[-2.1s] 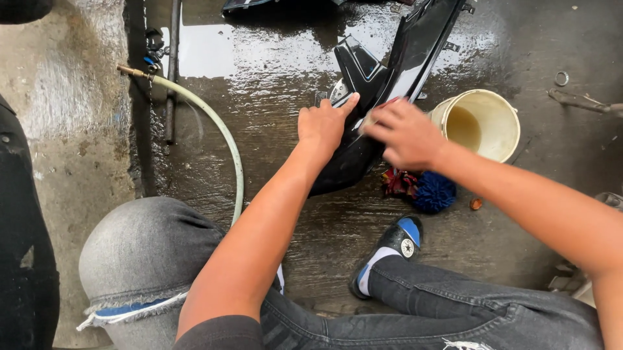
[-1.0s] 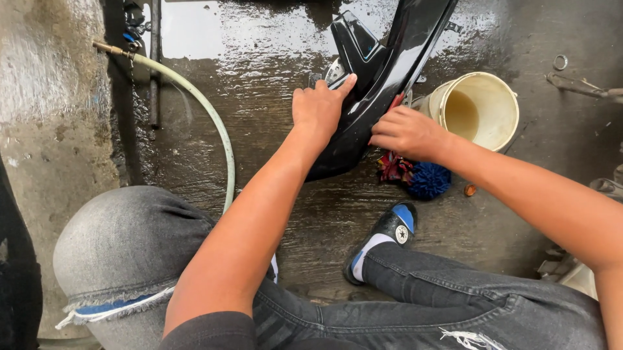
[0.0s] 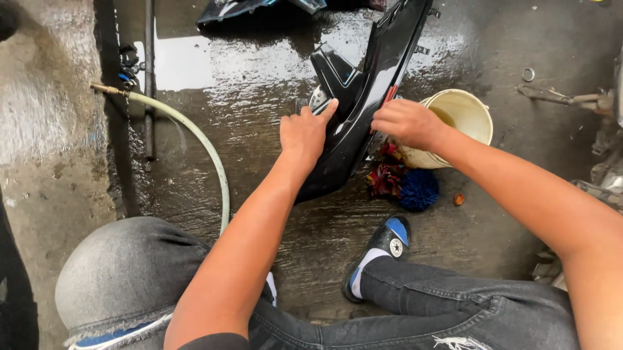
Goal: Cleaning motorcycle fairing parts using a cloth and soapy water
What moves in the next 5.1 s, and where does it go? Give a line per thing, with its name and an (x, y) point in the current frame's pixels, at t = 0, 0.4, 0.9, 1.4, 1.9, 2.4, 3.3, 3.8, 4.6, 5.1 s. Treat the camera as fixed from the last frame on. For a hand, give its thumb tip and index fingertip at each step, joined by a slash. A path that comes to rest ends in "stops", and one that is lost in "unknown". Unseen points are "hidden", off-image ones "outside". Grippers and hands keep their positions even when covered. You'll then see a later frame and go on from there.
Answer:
glossy black motorcycle fairing panel: (371, 92) (375, 95) (373, 97) (374, 96) (380, 101) stops
small folded red scrubbing cloth: (388, 98) (404, 75) (376, 81) (372, 107) (351, 134) (376, 121) (386, 99) (384, 96) (372, 120) (376, 112)
left hand: (314, 125)/(334, 103) (313, 133)/(335, 103) (313, 127)/(333, 108) (312, 128)/(336, 108) (320, 130)/(342, 113) stops
right hand: (380, 122)/(371, 124) (412, 70)/(408, 76) (376, 108)/(376, 95) (376, 110)/(376, 101) (352, 171)/(341, 152) (371, 163)/(357, 143) (395, 123)/(386, 95) (396, 116)/(384, 92) (388, 131)/(370, 115) (392, 127)/(375, 107)

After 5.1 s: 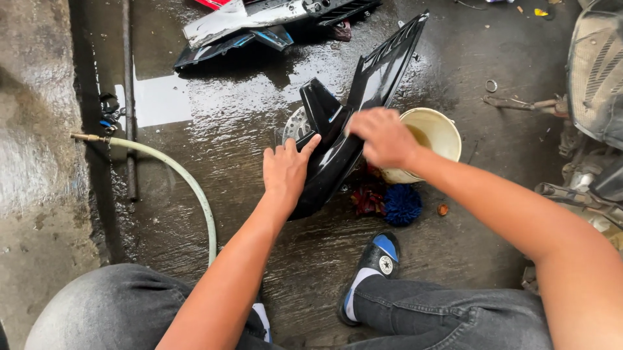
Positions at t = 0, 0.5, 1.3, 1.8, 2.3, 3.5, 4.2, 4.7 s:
glossy black motorcycle fairing panel: (354, 121) (354, 120) (348, 122) (349, 131) (348, 123) (346, 130) stops
small folded red scrubbing cloth: (349, 130) (355, 120) (319, 177) (418, 144) (412, 109) (347, 115) (346, 101) (346, 116)
left hand: (297, 154)/(317, 138) (297, 154)/(318, 138) (295, 156)/(314, 140) (291, 162)/(315, 145) (286, 160)/(310, 141) (286, 163)/(310, 143) stops
right hand: (366, 143)/(347, 125) (369, 136)/(355, 117) (333, 177)/(324, 179) (405, 147)/(402, 150) (399, 98)/(379, 101) (364, 120)/(350, 114) (368, 111)/(348, 102) (378, 131)/(350, 118)

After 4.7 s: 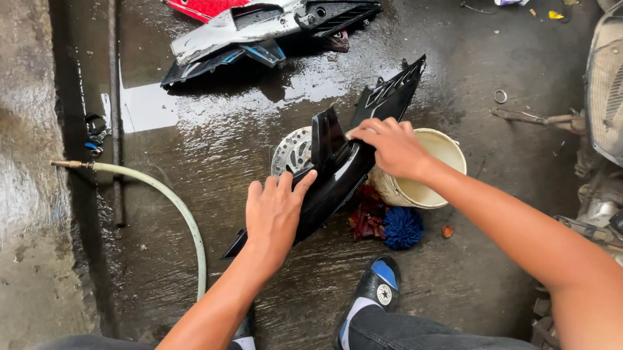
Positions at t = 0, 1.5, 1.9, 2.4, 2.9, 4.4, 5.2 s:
glossy black motorcycle fairing panel: (351, 158) (363, 156) (366, 153) (367, 152) (366, 152) (356, 154) (352, 152)
small folded red scrubbing cloth: (350, 135) (409, 82) (434, 75) (416, 110) (377, 182) (306, 228) (318, 235)
left hand: (288, 195)/(312, 173) (280, 191)/(312, 166) (284, 187)/(314, 165) (290, 185)/(315, 165) (294, 183)/(319, 164) (302, 198)/(324, 162) (301, 199)/(322, 162)
right hand: (386, 151)/(355, 138) (418, 108)/(406, 81) (439, 95)/(430, 73) (431, 118)/(418, 116) (391, 171)/(381, 169) (315, 256)/(286, 243) (324, 269)/(297, 252)

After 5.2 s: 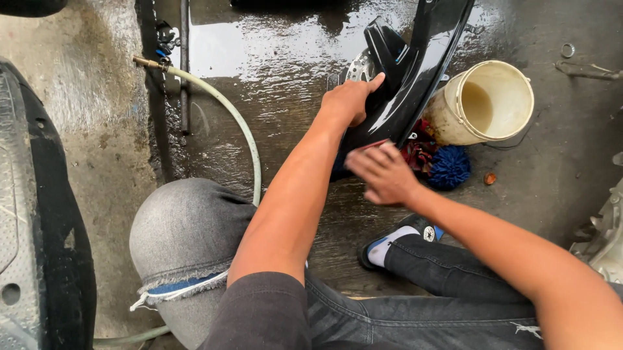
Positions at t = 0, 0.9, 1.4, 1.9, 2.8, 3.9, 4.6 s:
small folded red scrubbing cloth: (368, 148) (408, 112) (407, 109) (398, 126) (397, 124) (385, 136) (353, 155)
right hand: (366, 184)/(346, 160) (394, 144)/(389, 113) (395, 141)/(390, 112) (400, 143)/(390, 121) (403, 127)/(396, 122) (397, 138)/(385, 132) (343, 189)/(332, 171)

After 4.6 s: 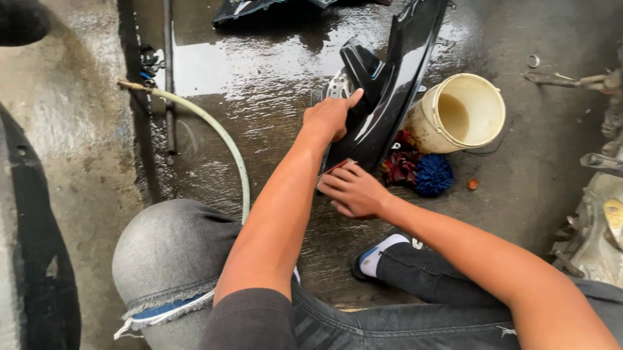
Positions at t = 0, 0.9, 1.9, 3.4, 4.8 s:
small folded red scrubbing cloth: (337, 167) (372, 131) (378, 122) (378, 133) (393, 102)
right hand: (330, 201)/(318, 185) (352, 160)/(352, 139) (355, 155)/(362, 127) (353, 175)/(353, 141) (371, 152)/(368, 112)

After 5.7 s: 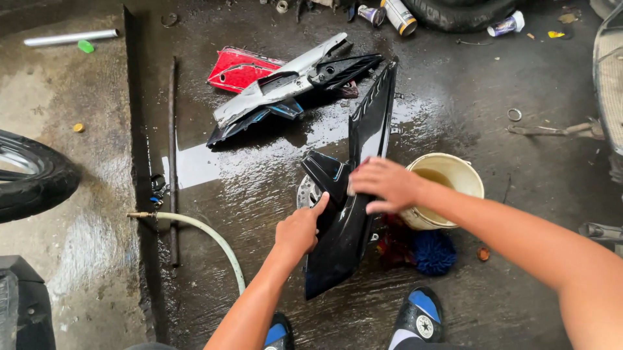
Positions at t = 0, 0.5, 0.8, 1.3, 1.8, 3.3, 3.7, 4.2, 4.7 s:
small folded red scrubbing cloth: (360, 171) (360, 177) (363, 172) (361, 180) (363, 173) (370, 192) (346, 226) (328, 236) (324, 230)
left hand: (316, 233)/(325, 196) (312, 234)/(327, 197) (310, 233)/(326, 196) (312, 235)/(327, 196) (312, 235)/(327, 195) (318, 231)/(327, 195) (316, 229)/(326, 195) (318, 227)/(329, 195) (314, 221)/(314, 213)
right hand: (363, 212)/(347, 187) (365, 219)/(353, 194) (359, 227)/(352, 194) (356, 230)/(355, 199) (359, 222)/(352, 187) (372, 245)/(353, 207) (360, 282)/(334, 248) (338, 289)/(318, 256) (340, 283)/(316, 250)

